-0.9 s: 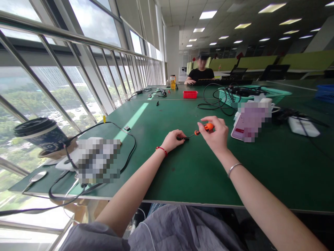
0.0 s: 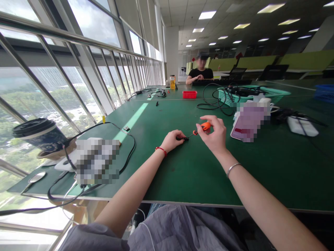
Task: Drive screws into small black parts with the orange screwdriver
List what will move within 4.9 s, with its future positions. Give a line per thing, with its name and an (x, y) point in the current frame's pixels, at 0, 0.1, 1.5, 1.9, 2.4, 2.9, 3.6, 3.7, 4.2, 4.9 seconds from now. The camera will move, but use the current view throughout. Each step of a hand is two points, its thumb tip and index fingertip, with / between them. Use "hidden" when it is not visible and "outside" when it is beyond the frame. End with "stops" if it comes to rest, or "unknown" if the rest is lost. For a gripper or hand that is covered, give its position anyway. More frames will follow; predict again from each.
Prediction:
right hand: (198, 126)/(200, 121) (198, 126)/(200, 119) (195, 127)/(197, 124) (195, 127)/(197, 124) (195, 127)/(197, 124) (196, 128)/(197, 122) (195, 127)/(196, 123) (197, 129)/(196, 118) (199, 127)/(200, 131) (196, 128)/(197, 131)

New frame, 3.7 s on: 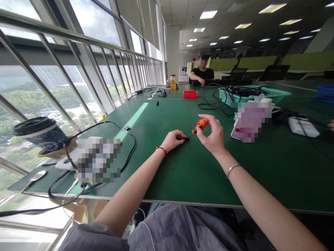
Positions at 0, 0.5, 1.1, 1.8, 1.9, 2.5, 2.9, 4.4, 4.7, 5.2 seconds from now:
right hand: (198, 129)/(197, 118) (200, 127)/(201, 130) (197, 128)/(198, 131) (196, 128)/(198, 125) (196, 128)/(197, 126) (196, 127)/(197, 124) (197, 127)/(198, 125) (196, 129)/(196, 123) (194, 129)/(196, 126) (195, 130)/(196, 121)

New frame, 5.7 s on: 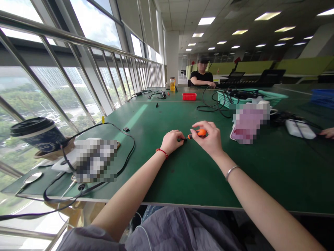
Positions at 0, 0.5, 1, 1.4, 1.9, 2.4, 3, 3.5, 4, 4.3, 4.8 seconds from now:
right hand: (192, 131)/(193, 129) (192, 131)/(193, 129) (192, 131)/(193, 124) (192, 132)/(192, 125) (192, 132)/(192, 129) (192, 132)/(192, 123) (192, 132)/(192, 127) (192, 133)/(192, 126) (202, 127)/(200, 132) stops

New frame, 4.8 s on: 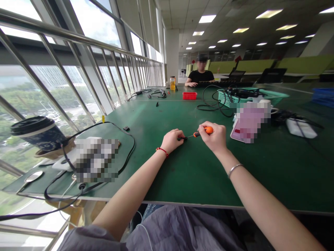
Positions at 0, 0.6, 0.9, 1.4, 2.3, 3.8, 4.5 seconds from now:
orange screwdriver: (201, 132) (199, 128) (199, 127) (200, 128) (198, 128) (192, 136) (193, 137)
right hand: (200, 127)/(199, 132) (197, 127)/(199, 123) (197, 127)/(200, 118) (200, 125)/(200, 120) (199, 127)/(199, 122) (190, 141)/(188, 139) (189, 142)/(188, 139)

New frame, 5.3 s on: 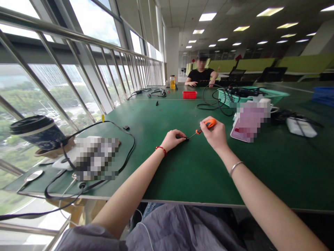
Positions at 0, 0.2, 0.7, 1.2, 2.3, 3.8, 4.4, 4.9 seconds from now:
right hand: (202, 122)/(203, 128) (201, 123)/(203, 128) (200, 123)/(202, 129) (199, 124)/(202, 128) (196, 129)/(199, 123) stops

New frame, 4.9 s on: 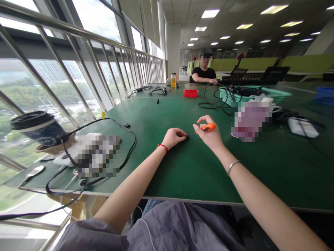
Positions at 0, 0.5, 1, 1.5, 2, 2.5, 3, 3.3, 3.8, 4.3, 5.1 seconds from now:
orange screwdriver: (203, 129) (203, 129) (205, 128) (195, 136) (193, 136) (194, 135) (194, 135) (205, 128) (205, 129) (203, 130) (202, 131)
small black part: (186, 137) (186, 136) (186, 136) (187, 136) (186, 135) (186, 136) (187, 137) (186, 137) (159, 125) (149, 129) (149, 128)
left hand: (186, 138)/(186, 137) (186, 138)/(186, 137) (186, 138)/(186, 137) (186, 138)/(187, 137) (185, 136)/(186, 135) (186, 137)/(186, 136) (186, 139)/(186, 138) (186, 139)/(186, 140) (161, 128)/(161, 129) (149, 127)/(147, 128) (149, 129)/(148, 129)
right hand: (195, 127)/(200, 123) (196, 126)/(201, 124) (199, 122)/(199, 128) (190, 139)/(190, 136) (190, 139)/(189, 136) (190, 138)/(189, 136) (191, 139)/(189, 137) (199, 129)/(197, 129) (199, 130)/(198, 130) (198, 131)/(197, 132) (197, 133)/(195, 133)

